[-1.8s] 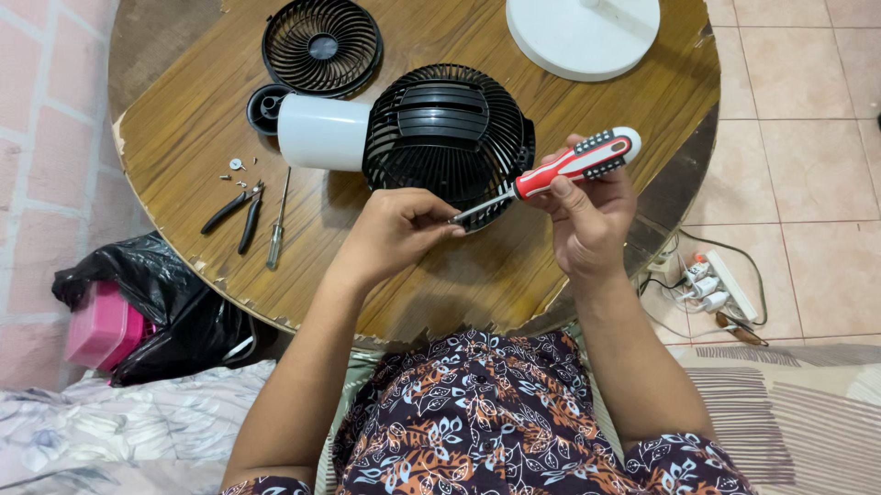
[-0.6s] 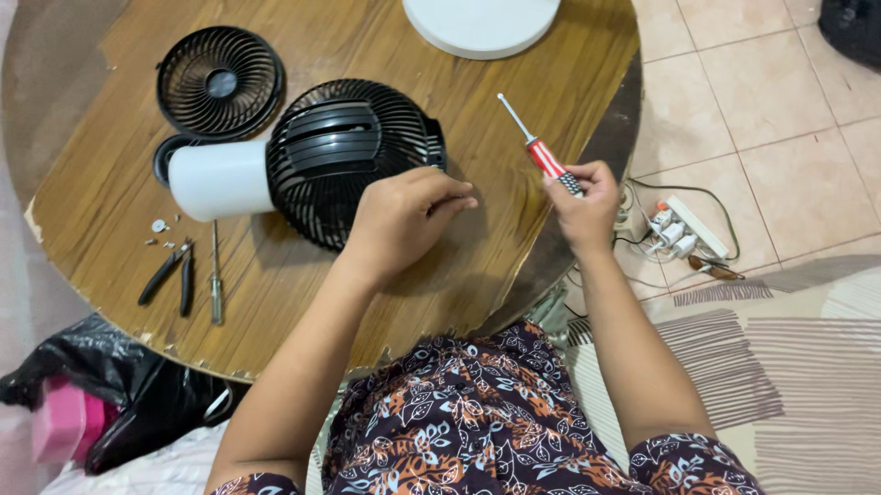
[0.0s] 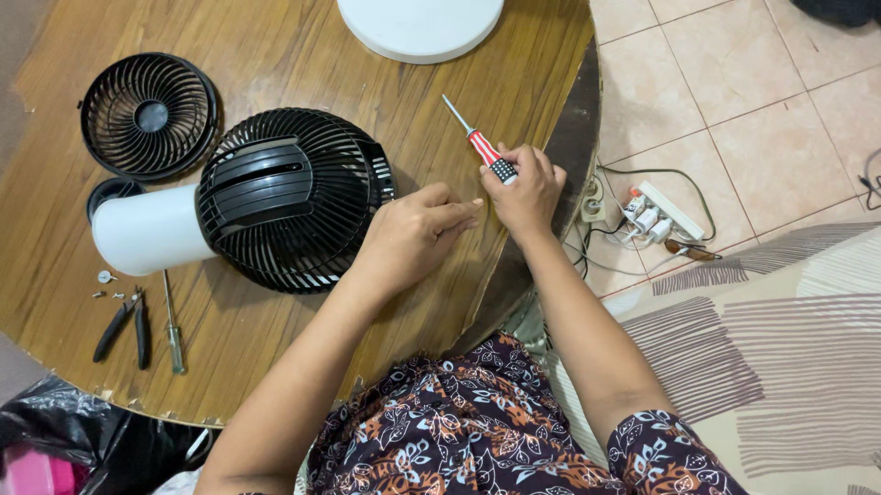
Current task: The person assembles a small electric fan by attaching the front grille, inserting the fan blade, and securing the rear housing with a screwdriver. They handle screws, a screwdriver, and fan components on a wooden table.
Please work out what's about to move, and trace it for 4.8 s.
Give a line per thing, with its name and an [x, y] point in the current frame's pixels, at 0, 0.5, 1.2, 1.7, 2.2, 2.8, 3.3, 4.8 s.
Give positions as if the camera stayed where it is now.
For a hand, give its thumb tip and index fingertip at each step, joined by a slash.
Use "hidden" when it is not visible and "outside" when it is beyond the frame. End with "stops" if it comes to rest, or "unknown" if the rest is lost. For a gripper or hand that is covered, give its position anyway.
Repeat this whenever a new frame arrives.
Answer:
small metal screw: hidden hidden [375, 212] [207, 307] [83, 356] [78, 303] hidden hidden
left hand: [471, 225]/[478, 208] [457, 223]/[483, 202] [364, 233]/[361, 219] [219, 307]/[197, 304] [91, 358]/[69, 353] [58, 346]/[65, 347] [48, 345]/[53, 348] [276, 274]/[177, 176]
right hand: [485, 169]/[508, 161] [481, 174]/[506, 154] [399, 214]/[394, 194] [216, 314]/[196, 309] [89, 364]/[80, 358] [81, 303]/[90, 296] [74, 330]/[78, 320] [317, 194]/[326, 148]

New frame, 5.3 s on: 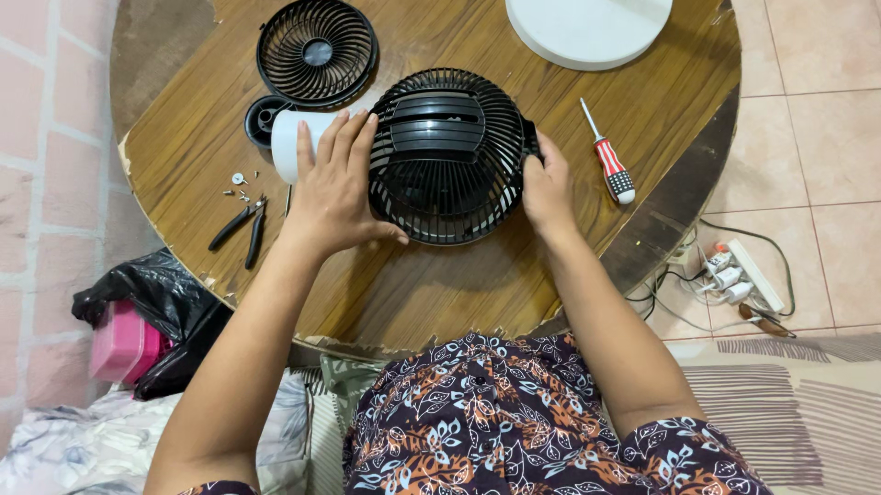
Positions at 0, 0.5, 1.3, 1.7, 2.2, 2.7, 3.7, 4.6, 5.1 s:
left hand: [405, 245]/[367, 116] [407, 257]/[361, 136] [426, 258]/[362, 144] [443, 250]/[369, 158] [389, 143]/[358, 99] [403, 156]/[359, 110] [442, 167]/[417, 140] [569, 233]/[558, 216] [569, 263]/[545, 228]
right hand: [529, 154]/[520, 125] [536, 161]/[527, 122] [533, 138]/[534, 116] [449, 180]/[490, 122] [454, 180]/[487, 129] [466, 159]/[481, 99] [504, 162]/[517, 121] [605, 179]/[633, 154] [628, 159]/[650, 142]

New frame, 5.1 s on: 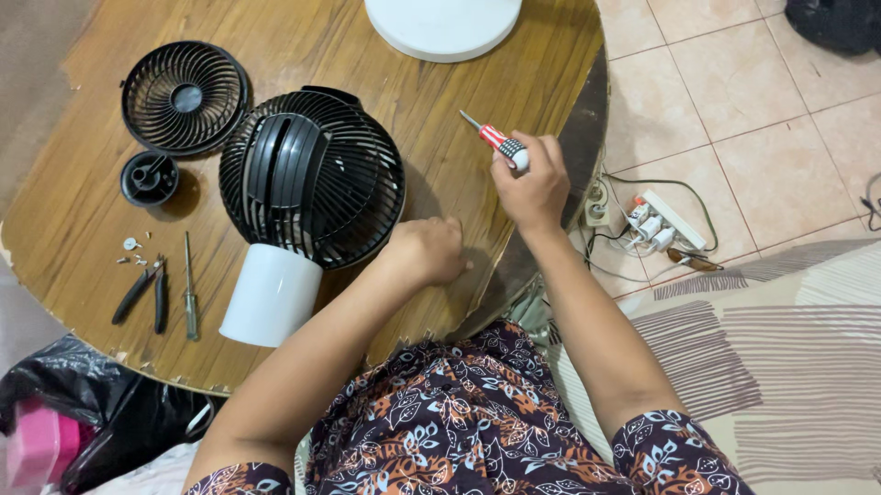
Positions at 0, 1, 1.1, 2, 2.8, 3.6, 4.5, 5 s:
red and white flag-pattern screwdriver: [496, 140] [383, 188] [371, 198] [258, 288] [243, 293] [233, 301] stops
black fan head with white neck: [308, 186] [313, 193] [311, 195] [293, 203] [272, 214] [246, 226] stops
left hand: [471, 266]/[444, 236] [309, 242]/[293, 244] [311, 244]/[295, 245] [314, 252]/[293, 251] [333, 271]/[318, 260] [336, 283]/[327, 250] stops
right hand: [499, 154]/[515, 135] [443, 131]/[433, 131] [427, 145]/[420, 142] [305, 259]/[318, 242] [297, 278]/[288, 225] [334, 273]/[281, 252] [335, 255]/[297, 247] [320, 254]/[290, 231]

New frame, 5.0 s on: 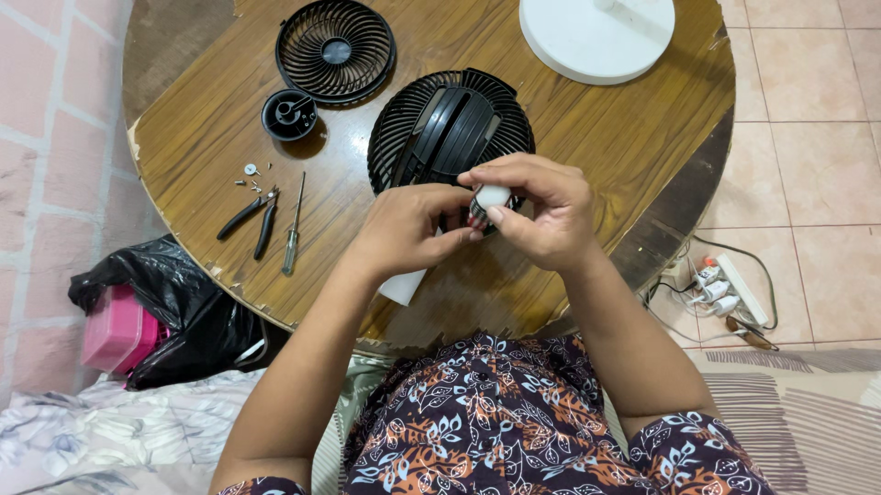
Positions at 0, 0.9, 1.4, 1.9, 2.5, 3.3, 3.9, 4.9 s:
left hand: [479, 236]/[471, 209] [473, 231]/[467, 211] [472, 235]/[473, 206] [468, 230]/[457, 210] [466, 227]/[451, 205] [472, 232]/[460, 206] [475, 238]/[464, 207] [473, 235]/[455, 207]
right hand: [494, 206]/[479, 177] [503, 213]/[480, 168] [493, 213]/[479, 177] [467, 208]/[489, 171] [454, 212]/[488, 164] [462, 206]/[494, 177] [512, 231]/[462, 189] [462, 224]/[491, 175]

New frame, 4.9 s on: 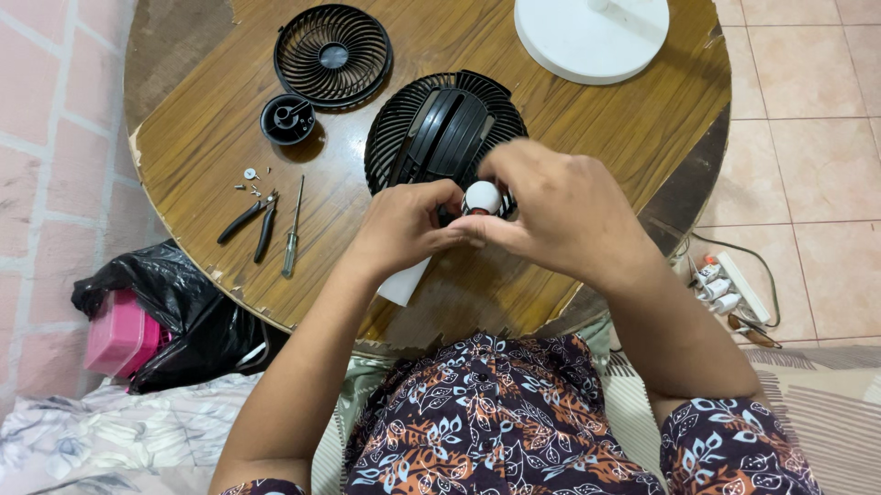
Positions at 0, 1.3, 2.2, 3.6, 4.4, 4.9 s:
red and white flag-pattern screwdriver: [480, 202] [478, 212] [484, 204] [578, 156] [641, 169] [622, 159]
small metal screw: hidden hidden hidden [466, 187] [591, 213] [602, 215]
left hand: [473, 236]/[455, 209] [468, 235]/[472, 205] [473, 229]/[467, 209] [474, 187]/[464, 188] [602, 220]/[585, 219] [609, 220]/[589, 220]
right hand: [461, 225]/[490, 176] [494, 223]/[454, 197] [489, 222]/[458, 175] [625, 149]/[626, 132] [646, 179]/[671, 187] [622, 172]/[649, 185]

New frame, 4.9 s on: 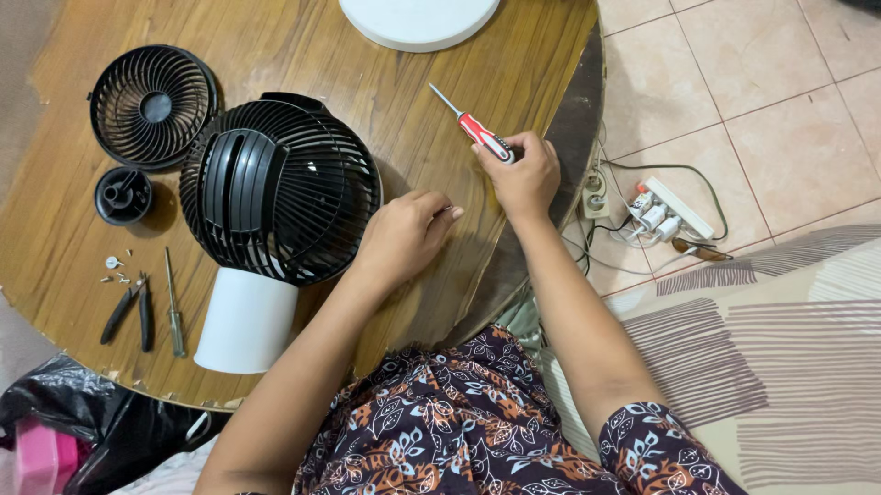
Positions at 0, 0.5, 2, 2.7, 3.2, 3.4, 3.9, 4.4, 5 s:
red and white flag-pattern screwdriver: [475, 129] [471, 123] [450, 136] stops
small metal screw: [452, 208] [439, 199] [98, 331] [115, 296] hidden hidden hidden hidden hidden
left hand: [457, 212]/[443, 216] [439, 205]/[444, 190] [103, 331]/[93, 332] [120, 304]/[119, 303] [123, 301]/[118, 303] [178, 273]/[143, 253] [280, 224]/[163, 181] [278, 242]/[168, 200] [238, 264]/[161, 221]
right hand: [475, 146]/[506, 149] [474, 144]/[504, 148] [190, 349]/[171, 338] [185, 349]/[177, 325] [188, 295]/[169, 291] [259, 212]/[251, 189] [396, 167]/[405, 182] [377, 171]/[372, 175] [341, 189]/[350, 157]

